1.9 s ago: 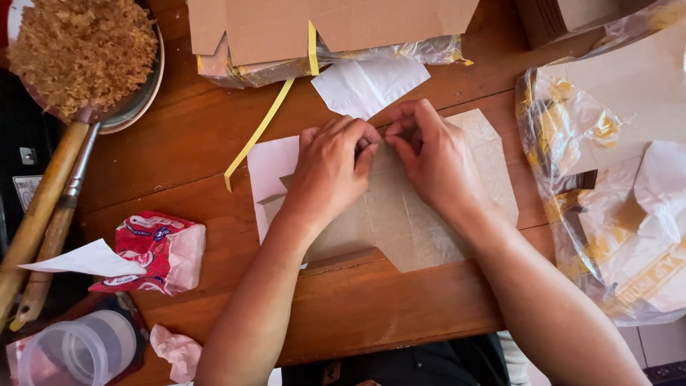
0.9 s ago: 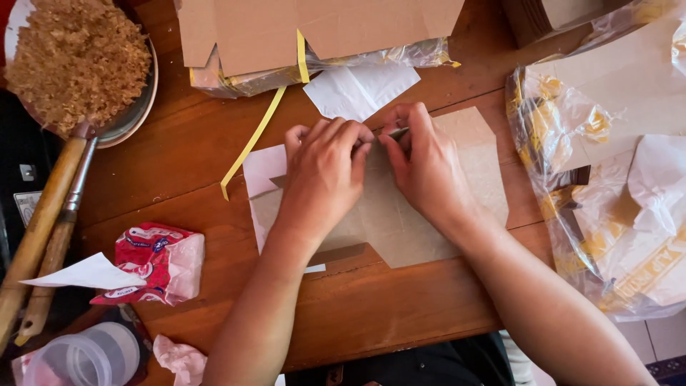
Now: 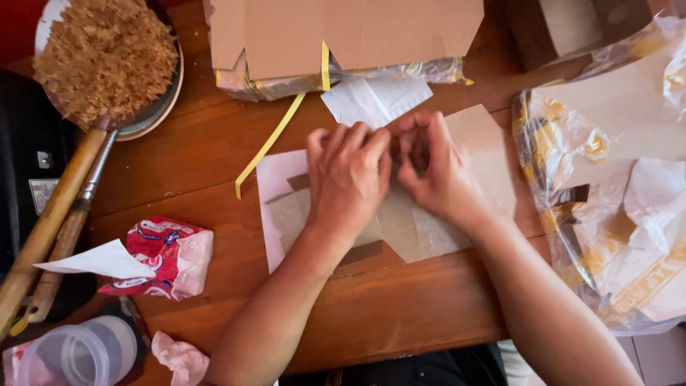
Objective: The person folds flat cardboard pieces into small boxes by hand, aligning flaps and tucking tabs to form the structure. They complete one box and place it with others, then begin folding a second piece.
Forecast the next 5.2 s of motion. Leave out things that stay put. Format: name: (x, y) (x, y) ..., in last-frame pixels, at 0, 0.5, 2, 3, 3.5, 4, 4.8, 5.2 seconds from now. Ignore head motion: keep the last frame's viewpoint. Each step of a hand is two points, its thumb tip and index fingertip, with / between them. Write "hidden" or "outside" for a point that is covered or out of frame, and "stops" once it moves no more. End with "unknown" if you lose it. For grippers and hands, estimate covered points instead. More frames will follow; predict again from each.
flat brown cardboard box blank: (388, 193) (394, 207) (385, 210) (381, 202) (381, 199) (376, 195) (379, 195) (383, 197)
left hand: (383, 151)/(385, 152) (373, 185)/(380, 163) (336, 166)/(347, 166) (382, 264)/(363, 242) (368, 254)/(369, 233) (353, 224)/(355, 229) (369, 243)/(371, 230) (399, 259)/(394, 224)
right hand: (404, 161)/(405, 128) (398, 170)/(386, 136) (403, 287)/(390, 215) (384, 270)/(388, 222) (391, 257)/(390, 226) (379, 260)/(382, 224) (383, 229)/(411, 185) (432, 279)/(429, 216)

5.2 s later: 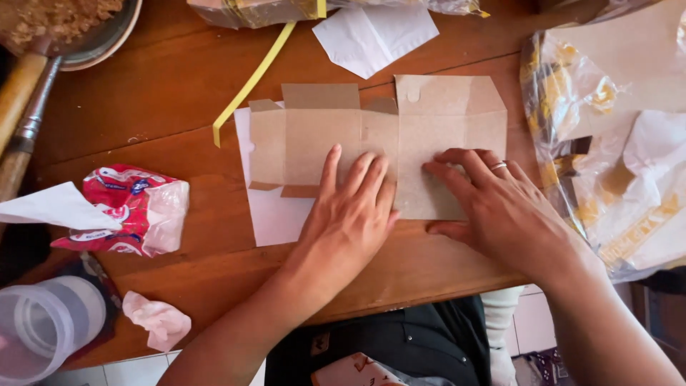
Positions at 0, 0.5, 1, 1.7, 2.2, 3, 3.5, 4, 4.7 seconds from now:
flat brown cardboard box blank: (381, 146) (382, 142) (380, 138) (377, 144) (377, 143) (378, 144) (374, 148) (373, 149) (357, 164)
left hand: (397, 211)/(392, 175) (390, 187)/(401, 199) (429, 185)/(438, 169) (437, 199)/(432, 179) (423, 180)/(433, 180) (453, 176)/(458, 128) (449, 178)/(454, 128) (446, 178)/(452, 119) (419, 168)/(398, 125)
right hand: (430, 232)/(429, 166) (451, 208)/(437, 178) (448, 171)/(469, 120) (432, 124)/(440, 89) (466, 138)/(457, 131) (511, 111)/(484, 84) (491, 120)/(484, 130) (473, 157)/(477, 114) (468, 201)/(460, 188)

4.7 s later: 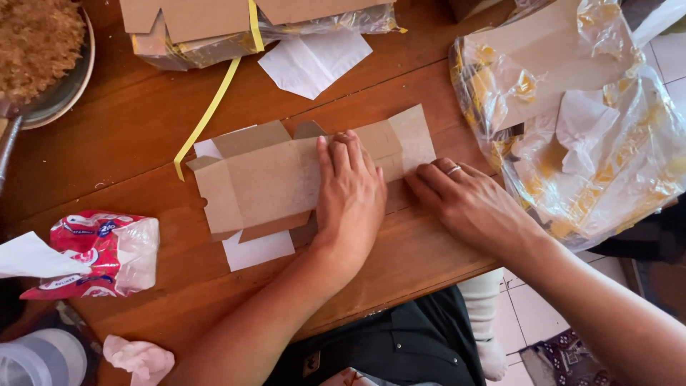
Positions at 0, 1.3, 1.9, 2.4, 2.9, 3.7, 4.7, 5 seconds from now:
flat brown cardboard box blank: (316, 177) (315, 179) (319, 155) (262, 145) (302, 80) (308, 80) (321, 173) (324, 175)
left hand: (376, 173)/(350, 136) (404, 202)/(395, 153) (354, 220)/(366, 225) (350, 237)/(357, 230) (290, 199)/(291, 192) (306, 163)/(295, 137) (264, 229)/(295, 219) (270, 239)/(292, 221)
right hand: (421, 196)/(413, 186) (407, 118)/(401, 120) (426, 168)/(425, 143) (398, 138)/(399, 135) (384, 161)/(394, 97) (358, 155)/(366, 127) (401, 214)/(362, 199) (402, 207)/(359, 186)

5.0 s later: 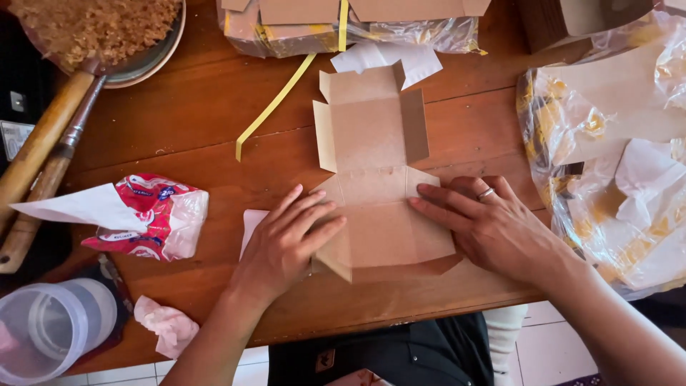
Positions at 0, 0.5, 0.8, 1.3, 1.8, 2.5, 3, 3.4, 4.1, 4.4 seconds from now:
flat brown cardboard box blank: (377, 180) (392, 164) (389, 153) (399, 160) (399, 223) (398, 142) (401, 221) (398, 219) (405, 219) (400, 206)
left hand: (316, 233)/(343, 219) (357, 224)/(348, 217) (369, 204)/(317, 178) (350, 213)/(320, 185) (346, 222)/(371, 216) (374, 189)/(322, 172) (307, 184)/(329, 191) (372, 135)/(354, 101) (362, 158)/(360, 133) (349, 120)/(354, 100)
right hand: (450, 224)/(414, 196) (424, 216)/(428, 214) (411, 208)/(450, 194) (429, 223)/(450, 214) (480, 229)/(444, 206) (423, 190)/(470, 173) (498, 212)/(463, 210) (422, 139)/(430, 100) (436, 141)/(438, 113) (429, 134)/(436, 105)

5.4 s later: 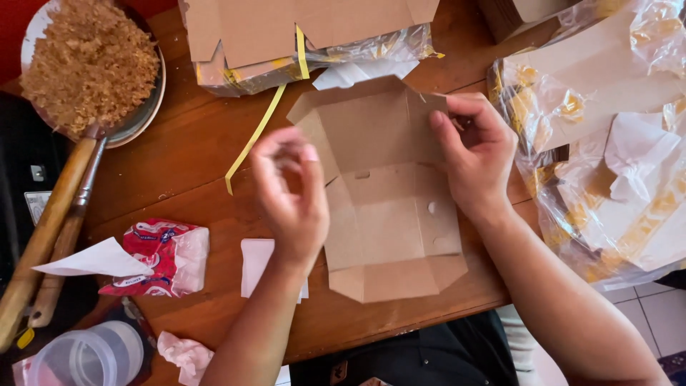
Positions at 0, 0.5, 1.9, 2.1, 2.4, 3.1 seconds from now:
flat brown cardboard box blank: (384, 188) (383, 199) (371, 181) (372, 180) (374, 179) (357, 130)
left hand: (309, 150)/(292, 132) (352, 144)/(322, 117) (354, 221)/(323, 236) (361, 224)/(320, 216) (363, 228)/(323, 201) (272, 160)/(280, 159)
right hand: (433, 113)/(439, 100) (435, 122)/(438, 118) (411, 205)/(452, 207) (404, 210)/(445, 200) (407, 215)/(448, 195) (434, 75)/(447, 114)

